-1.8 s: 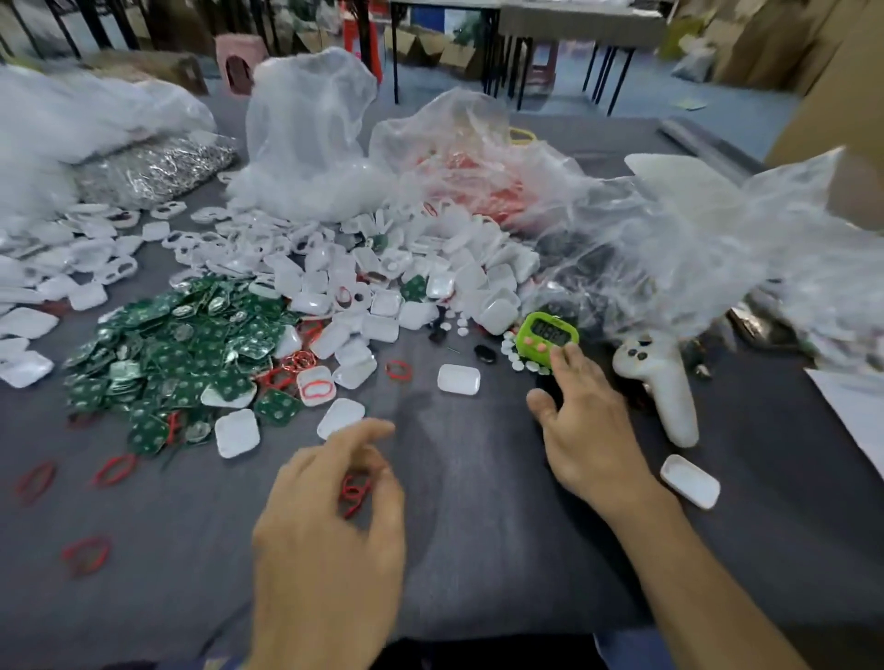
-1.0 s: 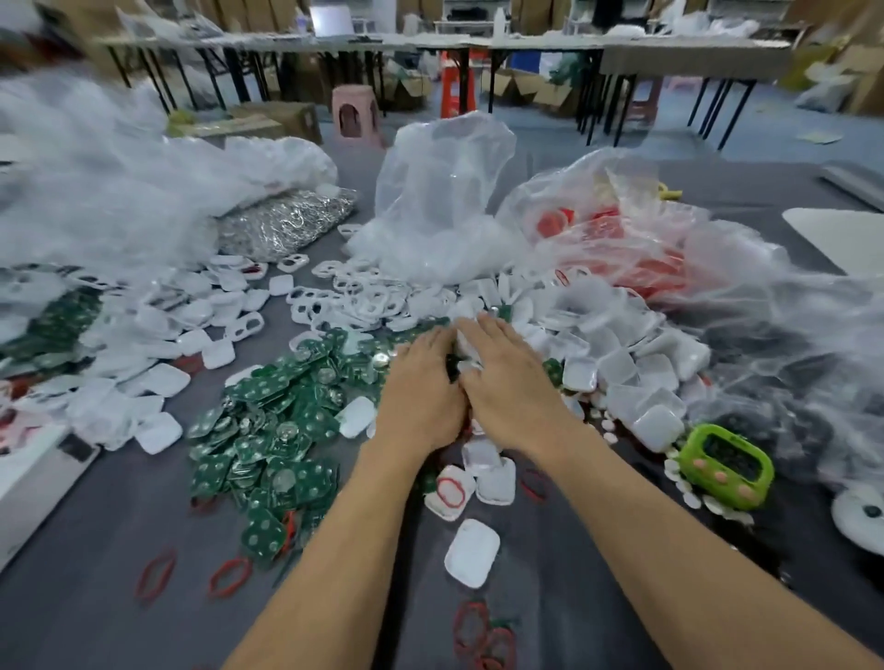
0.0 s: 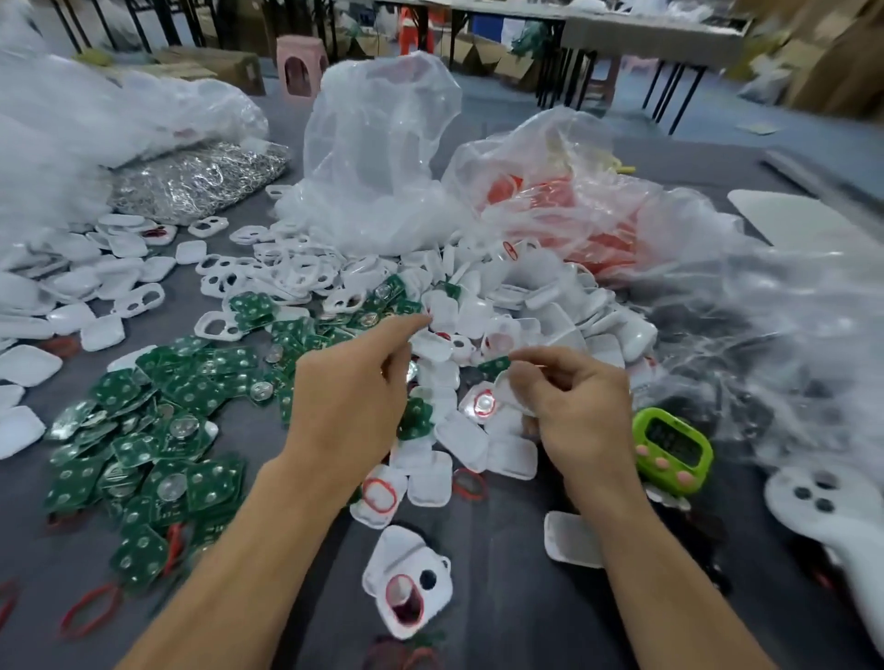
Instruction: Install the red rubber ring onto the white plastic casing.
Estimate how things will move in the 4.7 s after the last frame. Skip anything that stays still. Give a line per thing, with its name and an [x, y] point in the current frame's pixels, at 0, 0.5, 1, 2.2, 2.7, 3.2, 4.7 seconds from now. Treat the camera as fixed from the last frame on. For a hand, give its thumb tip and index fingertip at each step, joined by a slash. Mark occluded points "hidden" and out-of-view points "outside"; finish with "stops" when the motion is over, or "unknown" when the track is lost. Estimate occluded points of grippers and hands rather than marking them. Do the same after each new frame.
white plastic casing with two holes: hidden hidden hidden [394, 362] [426, 398] [456, 410] [483, 397]
red rubber ring: hidden hidden hidden hidden [494, 404] [517, 396] [497, 396]
left hand: [397, 345]/[421, 317] [420, 371]/[411, 285] [353, 322]/[353, 264] [404, 372]/[416, 351] [433, 366]/[441, 383] [452, 369]/[488, 406] [477, 406]/[485, 374]
right hand: [512, 363]/[508, 356] [471, 376]/[463, 332] [313, 317]/[329, 383] [465, 415]/[451, 395] [504, 424]/[504, 424] [510, 405]/[511, 373] [504, 408]/[506, 376]

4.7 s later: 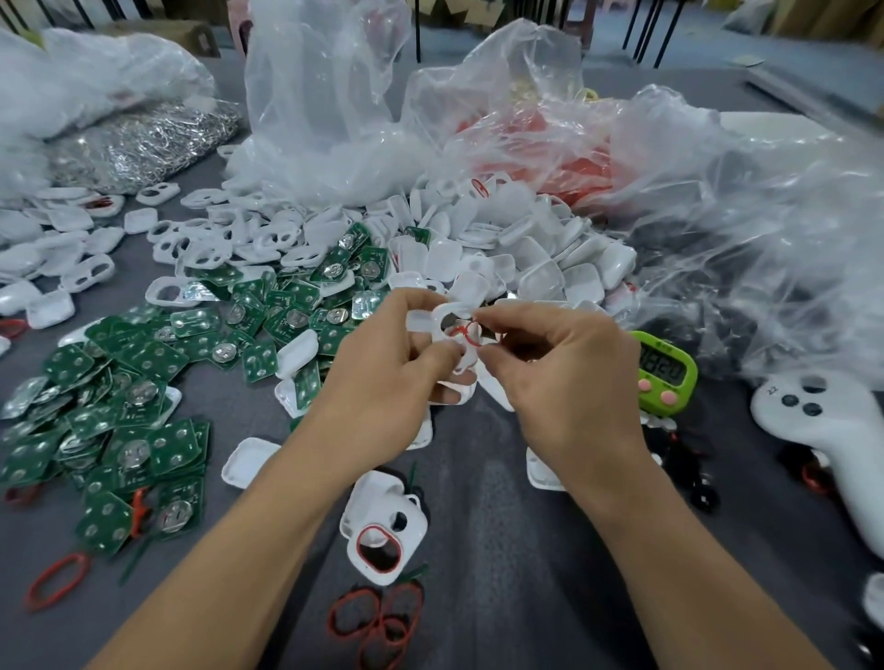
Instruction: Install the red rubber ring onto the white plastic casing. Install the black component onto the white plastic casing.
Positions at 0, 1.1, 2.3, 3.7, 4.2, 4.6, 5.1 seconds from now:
white plastic casing with two holes: [454, 336] [466, 393] [492, 333] [461, 358] [472, 350] [471, 347] [468, 344]
red rubber ring: [467, 332] [477, 362] hidden [461, 343] [473, 335] stops
black oval component: hidden hidden hidden [523, 337] [526, 363] [531, 367] [537, 372]
red rubber ring: hidden hidden hidden [524, 332] [545, 353] [553, 365] [540, 385]
left hand: [449, 346]/[454, 311] [475, 378]/[491, 380] [486, 355]/[487, 341] [465, 363]/[486, 350] [480, 352]/[477, 332] [481, 351]/[482, 329] [467, 342]/[472, 322]
right hand: [476, 344]/[474, 309] [466, 386]/[481, 353] [486, 324]/[479, 309] [534, 336]/[529, 328] [529, 370]/[529, 349] [538, 381]/[526, 371] [561, 381]/[519, 363]

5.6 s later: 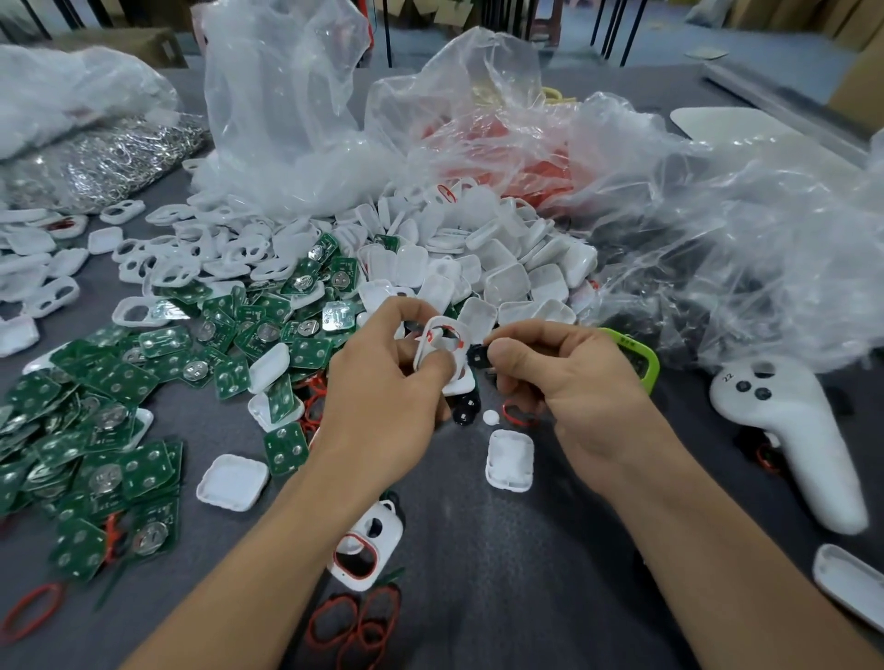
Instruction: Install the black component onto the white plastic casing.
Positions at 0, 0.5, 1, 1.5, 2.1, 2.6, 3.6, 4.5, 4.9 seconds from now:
white plastic casing with two holes: [442, 349] [467, 356] [475, 363] [472, 357] [483, 353] [485, 361] [492, 365] [474, 361] [482, 360]
black oval component: [479, 356] [494, 345] [486, 354] [483, 349] [482, 346] [486, 354] hidden [478, 355] [479, 347]
left hand: [443, 349]/[444, 327] [474, 362]/[487, 340] [481, 371]/[503, 363] [481, 356]/[505, 348] [472, 337]/[494, 326] [482, 332]/[488, 337] [486, 359]/[494, 338] [465, 344]/[494, 336] [481, 346]/[509, 327]
right hand: [485, 351]/[486, 352] [504, 346]/[505, 330] [494, 350]/[480, 339] [482, 348]/[485, 342] [485, 348]/[484, 353] [486, 351]/[484, 358] [483, 367]/[493, 353] [480, 358]/[477, 356] [482, 342]/[498, 320]

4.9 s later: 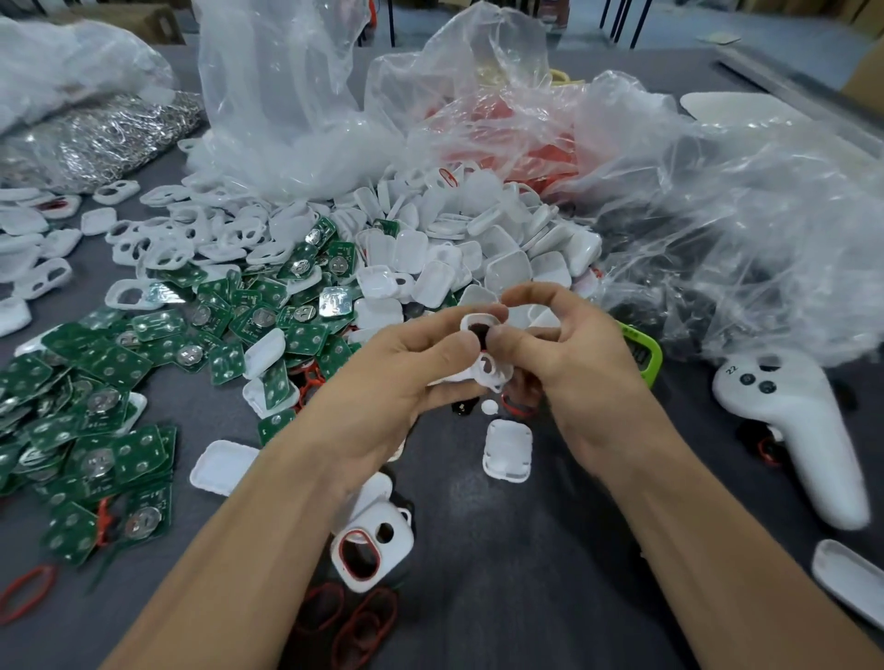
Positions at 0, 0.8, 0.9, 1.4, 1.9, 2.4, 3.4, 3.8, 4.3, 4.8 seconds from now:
white plastic casing with two holes: [482, 348] [462, 319] [463, 321] [472, 328] [475, 331] [479, 356] [486, 347] [492, 346] [488, 337] [455, 310]
red rubber ring: hidden [457, 308] [458, 310] hidden hidden hidden [482, 334] [487, 333] [482, 324] hidden
black oval component: [479, 334] [456, 304] [457, 308] [466, 316] [468, 319] [477, 343] [482, 333] [487, 333] [482, 324] [444, 300]
small white round button: [489, 406] [480, 406] [485, 394] [514, 309] [507, 305] hidden hidden hidden hidden [467, 318]
left hand: [481, 333]/[510, 314] [447, 302]/[485, 278] [451, 310]/[483, 279] [473, 316]/[494, 291] [462, 324]/[493, 297] [473, 335]/[511, 328] [480, 340]/[508, 308] [492, 345]/[514, 302] [483, 334]/[509, 293] [437, 313]/[466, 273]
right hand: [483, 329]/[499, 308] [491, 397]/[484, 404] [494, 369]/[490, 372] [528, 322]/[528, 310] [499, 335]/[505, 322] [490, 363]/[487, 350] [486, 356]/[469, 310] [486, 351]/[474, 307] [490, 343]/[478, 309] [600, 263]/[585, 248]

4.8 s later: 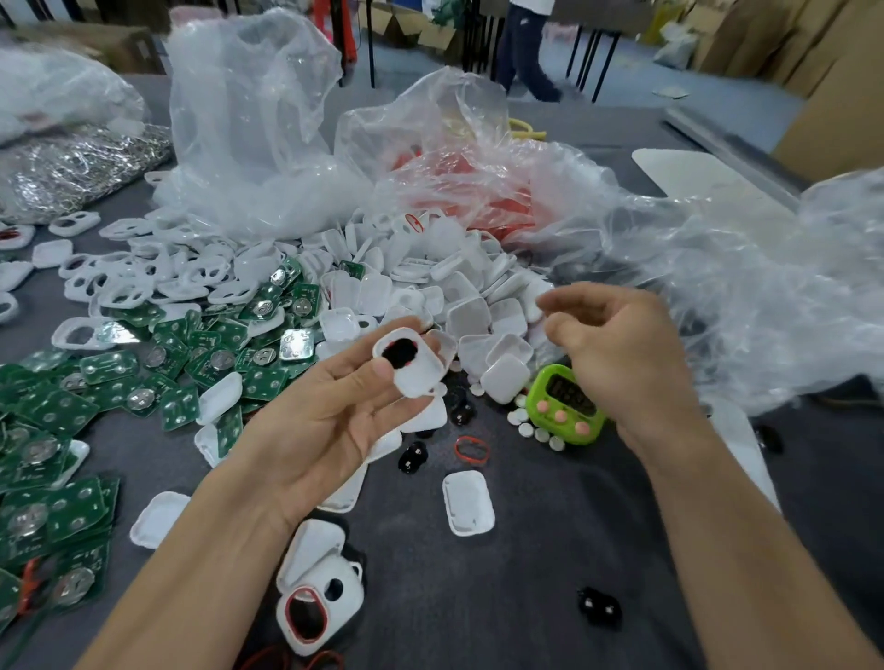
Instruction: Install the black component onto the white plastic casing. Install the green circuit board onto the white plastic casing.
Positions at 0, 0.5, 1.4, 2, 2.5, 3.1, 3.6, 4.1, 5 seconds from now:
white plastic casing with two holes: [409, 362] [362, 334] [371, 341] [340, 326] [403, 370] [398, 365] [397, 365] [416, 387] [221, 305]
black oval component: [399, 352] [352, 327] [362, 332] [330, 317] [395, 360] [395, 352] [390, 353] [413, 372] [211, 296]
small white round button: [420, 372] [372, 345] [383, 350] [347, 337] [410, 384] hidden hidden hidden hidden
small translucent pad: hidden hidden hidden [431, 341] [419, 344] [396, 353] [391, 352] [413, 374] [213, 297]
clear plastic bag of black parts: [711, 290] [709, 297] [646, 306] stops
left hand: [392, 364]/[420, 327] [346, 342]/[370, 301] [356, 342]/[382, 304] [323, 325]/[351, 290] [397, 371]/[416, 331] [405, 371]/[417, 328] [390, 363]/[413, 327] [410, 374]/[441, 346] [189, 300]/[230, 275]
right hand: [549, 316]/[534, 302] [506, 327]/[530, 326] [496, 322]/[476, 316] [416, 353]/[422, 344] [430, 353]/[425, 334] [417, 370]/[415, 352] [423, 388]/[393, 356] [414, 379]/[416, 333] [309, 318]/[288, 311]

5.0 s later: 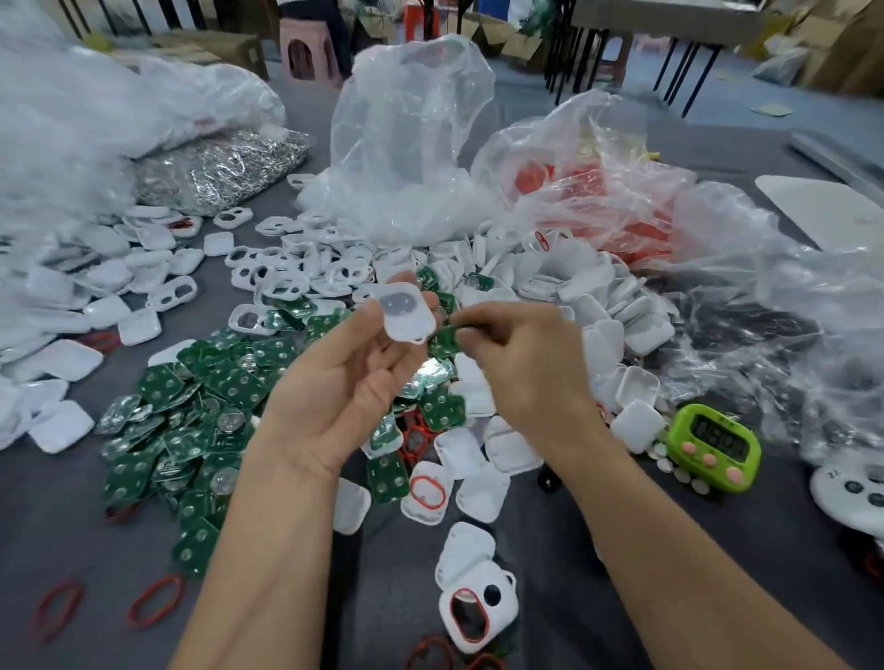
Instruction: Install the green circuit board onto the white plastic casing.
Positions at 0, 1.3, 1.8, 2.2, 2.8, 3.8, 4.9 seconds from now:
white plastic casing with two holes: [405, 312] [543, 399] [550, 404] [549, 403] [543, 404] [548, 411] [555, 413]
green circuit board: [446, 340] [569, 379] [554, 396] [557, 395] [563, 388] [556, 402] [555, 407]
small translucent pad: [399, 304] [537, 380] hidden hidden hidden hidden hidden
left hand: [379, 304]/[416, 285] [552, 379]/[563, 359] [552, 382]/[575, 365] [552, 383]/[574, 365] [551, 381]/[574, 364] [554, 389]/[579, 379] [547, 415]/[584, 380]
right hand: [463, 329]/[446, 321] [580, 375]/[589, 386] [565, 390]/[582, 411] [550, 409]/[563, 389] [562, 403]/[566, 388] [559, 419]/[561, 408] [571, 386]/[555, 374]

